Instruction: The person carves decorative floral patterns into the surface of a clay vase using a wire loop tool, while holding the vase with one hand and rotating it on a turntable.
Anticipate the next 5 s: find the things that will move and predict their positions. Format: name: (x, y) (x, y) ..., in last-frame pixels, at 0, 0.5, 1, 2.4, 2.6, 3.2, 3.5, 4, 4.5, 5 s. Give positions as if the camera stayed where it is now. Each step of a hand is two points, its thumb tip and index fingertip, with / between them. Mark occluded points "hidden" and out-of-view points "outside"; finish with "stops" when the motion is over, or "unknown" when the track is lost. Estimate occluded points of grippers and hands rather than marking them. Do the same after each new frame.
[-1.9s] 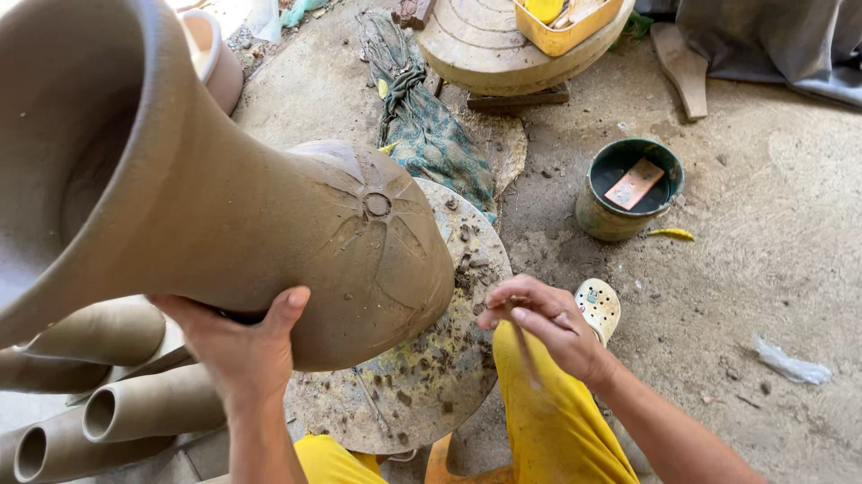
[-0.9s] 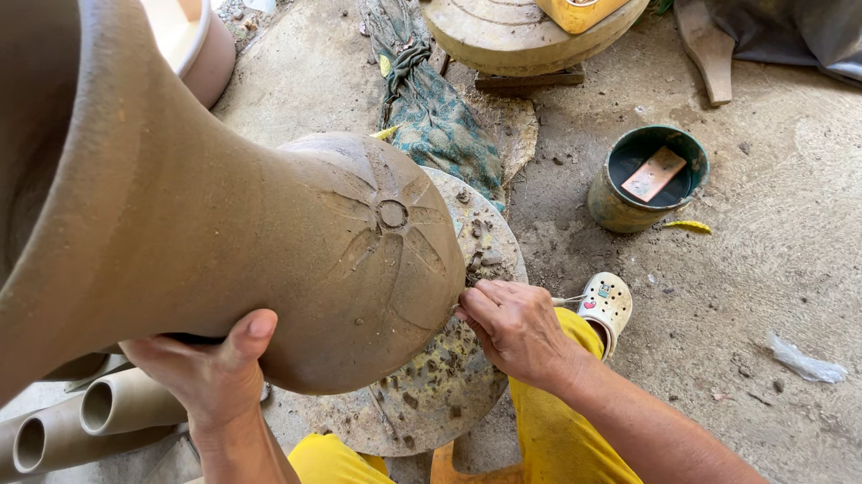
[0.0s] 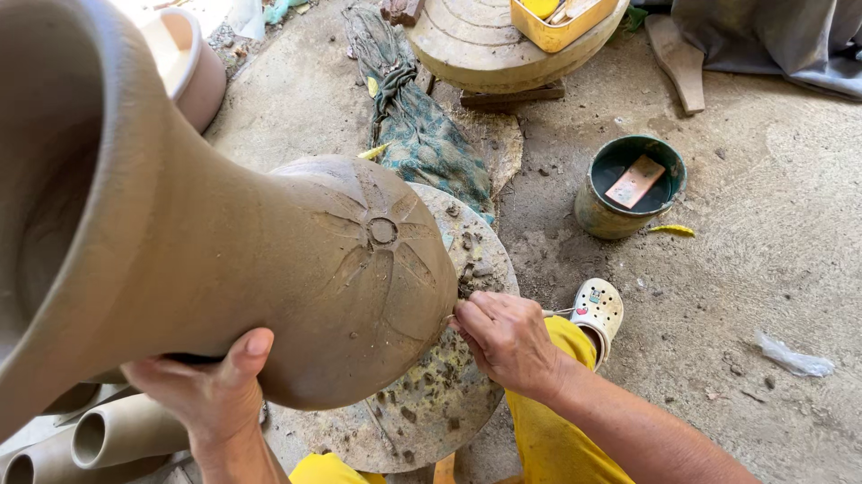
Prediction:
tall clay vase with carved flowers: (236, 255) (231, 261) (231, 256) (237, 233) (243, 223) (256, 227) (266, 235) (260, 231) (267, 223) (259, 211)
wooden-handled wire loop tool: (512, 315) (511, 308) (509, 301) (534, 301) (523, 350) (455, 380) (454, 374) (455, 382) (448, 366) (451, 361)
left hand: (253, 329)/(169, 278) (248, 333)/(162, 277) (256, 328)/(171, 281) (239, 325)/(111, 269) (238, 323)/(113, 267) (235, 330)/(95, 268) (243, 333)/(125, 273) (243, 330)/(101, 293) (258, 311)/(117, 291) (254, 298)/(83, 293)
right hand: (456, 325)/(468, 322) (463, 320)/(476, 319) (458, 324)/(467, 315) (490, 276)/(489, 266) (467, 328)/(458, 290) (431, 356)/(436, 378) (435, 345)/(444, 364) (445, 355)/(444, 380) (433, 333)/(434, 362) (441, 353)/(441, 386)

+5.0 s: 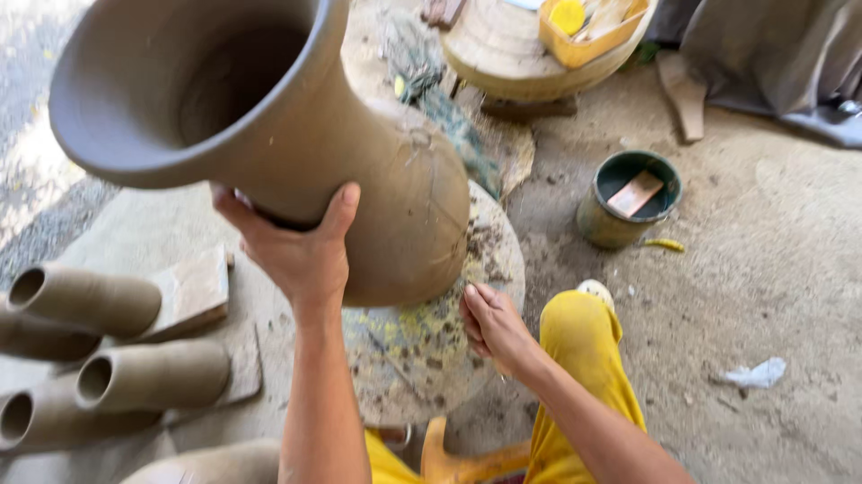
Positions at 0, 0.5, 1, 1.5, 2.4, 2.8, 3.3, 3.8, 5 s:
tall clay vase with carved flowers: (330, 155) (330, 160) (319, 154) (333, 161) (323, 165) (331, 176) (368, 182) (366, 163) (378, 121)
wooden-handled wire loop tool: (472, 301) (475, 297) (476, 313) (474, 313) (527, 362) (534, 349) (576, 358) (537, 286) (419, 214)
left hand: (351, 191)/(228, 167) (351, 197)/(231, 175) (343, 201)/(231, 177) (352, 204)/(244, 177) (400, 269)/(337, 232) (445, 357)/(439, 357) (363, 225)/(209, 191) (333, 163)/(175, 117) (331, 80)/(175, 17)
right hand: (462, 298)/(459, 325) (462, 266)/(460, 292) (459, 290)/(458, 317) (461, 268)/(460, 294) (527, 315)/(511, 316) (536, 308)/(518, 312) (551, 313)/(532, 306) (455, 282)/(457, 273) (361, 239)/(368, 233)

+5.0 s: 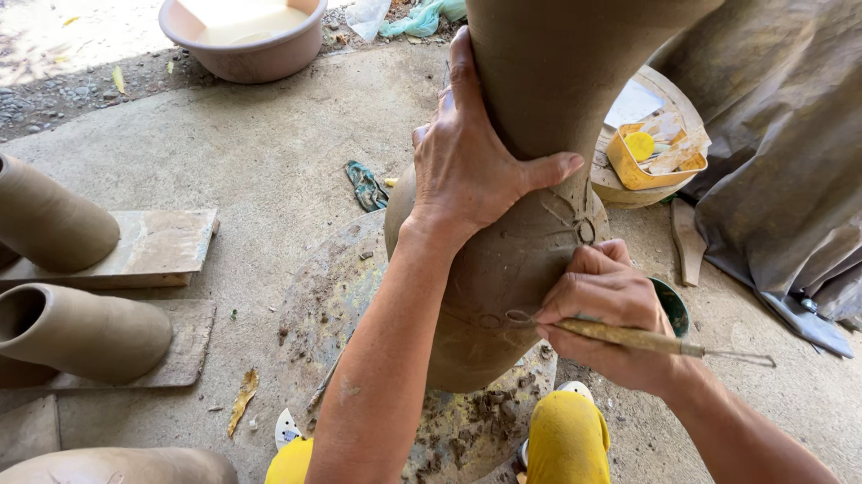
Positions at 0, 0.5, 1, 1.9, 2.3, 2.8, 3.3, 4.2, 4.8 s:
tall clay vase with carved flowers: (519, 188) (519, 194) (503, 195) (502, 192) (500, 188) (499, 190) (500, 187) (500, 196) (502, 197)
wooden-handled wire loop tool: (633, 337) (635, 340) (827, 324) (730, 345) (647, 316) (683, 329) (650, 267) (655, 319) (681, 349)
left hand: (574, 162)/(452, 28) (571, 173)/(449, 34) (552, 161)/(419, 46) (557, 144)/(430, 48) (556, 143)/(428, 46) (553, 143)/(424, 46) (558, 140)/(432, 52) (556, 155)/(432, 60) (554, 162)/(433, 66)
right hand: (532, 326)/(552, 326) (544, 327)/(557, 321) (740, 302)/(739, 301) (757, 365)/(644, 325) (553, 315)/(559, 303) (587, 305)/(575, 295) (569, 298)/(571, 277) (559, 318)/(570, 300) (575, 351)/(580, 329)

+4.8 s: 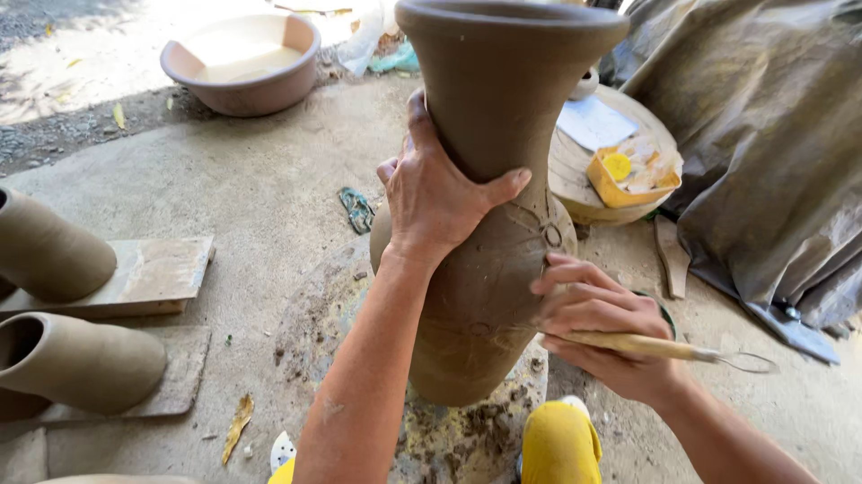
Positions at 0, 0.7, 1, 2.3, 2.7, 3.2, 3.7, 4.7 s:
tall clay vase with carved flowers: (482, 215) (497, 256) (490, 255) (479, 233) (476, 230) (481, 230) stops
wooden-handled wire loop tool: (640, 346) outside outside (605, 472) (615, 464) (603, 474) outside (612, 469)
left hand: (522, 182)/(410, 99) (528, 292)/(392, 174) (548, 302)/(404, 172) (547, 284)/(404, 190) (544, 288)/(404, 189) (546, 290)/(405, 191) (559, 297)/(403, 186) (552, 296)/(410, 191)
right hand: (548, 353)/(551, 333) (596, 458)/(601, 438) (540, 456)/(550, 467) (554, 450)/(553, 432) (562, 443)/(564, 427) (571, 417)/(598, 431) (517, 433)/(530, 438) (561, 448)/(563, 429)

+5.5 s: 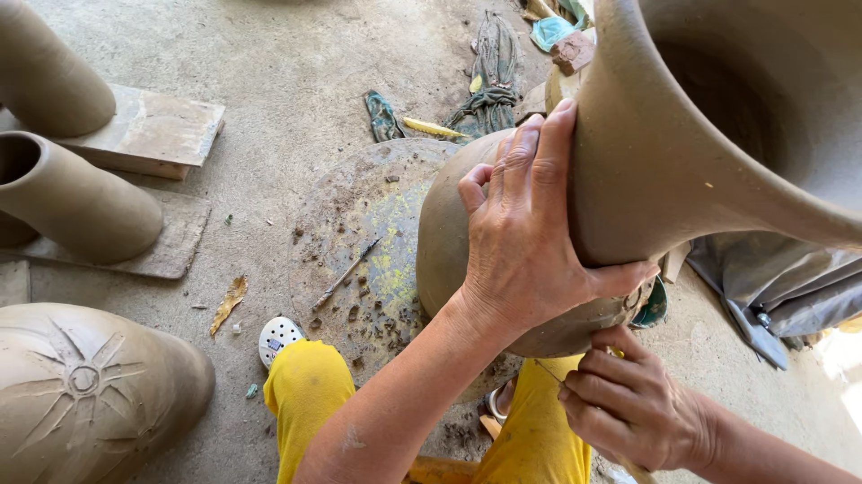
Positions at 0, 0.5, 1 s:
tall clay vase with carved flowers: (617, 181) (611, 189) (601, 215)
wooden-handled wire loop tool: (620, 452) (615, 450) outside
left hand: (649, 269)/(556, 108) (654, 268)/(552, 119) (641, 279)/(542, 126)
right hand: (566, 410)/(578, 404) (577, 427)/(589, 408) (683, 459)/(707, 448)

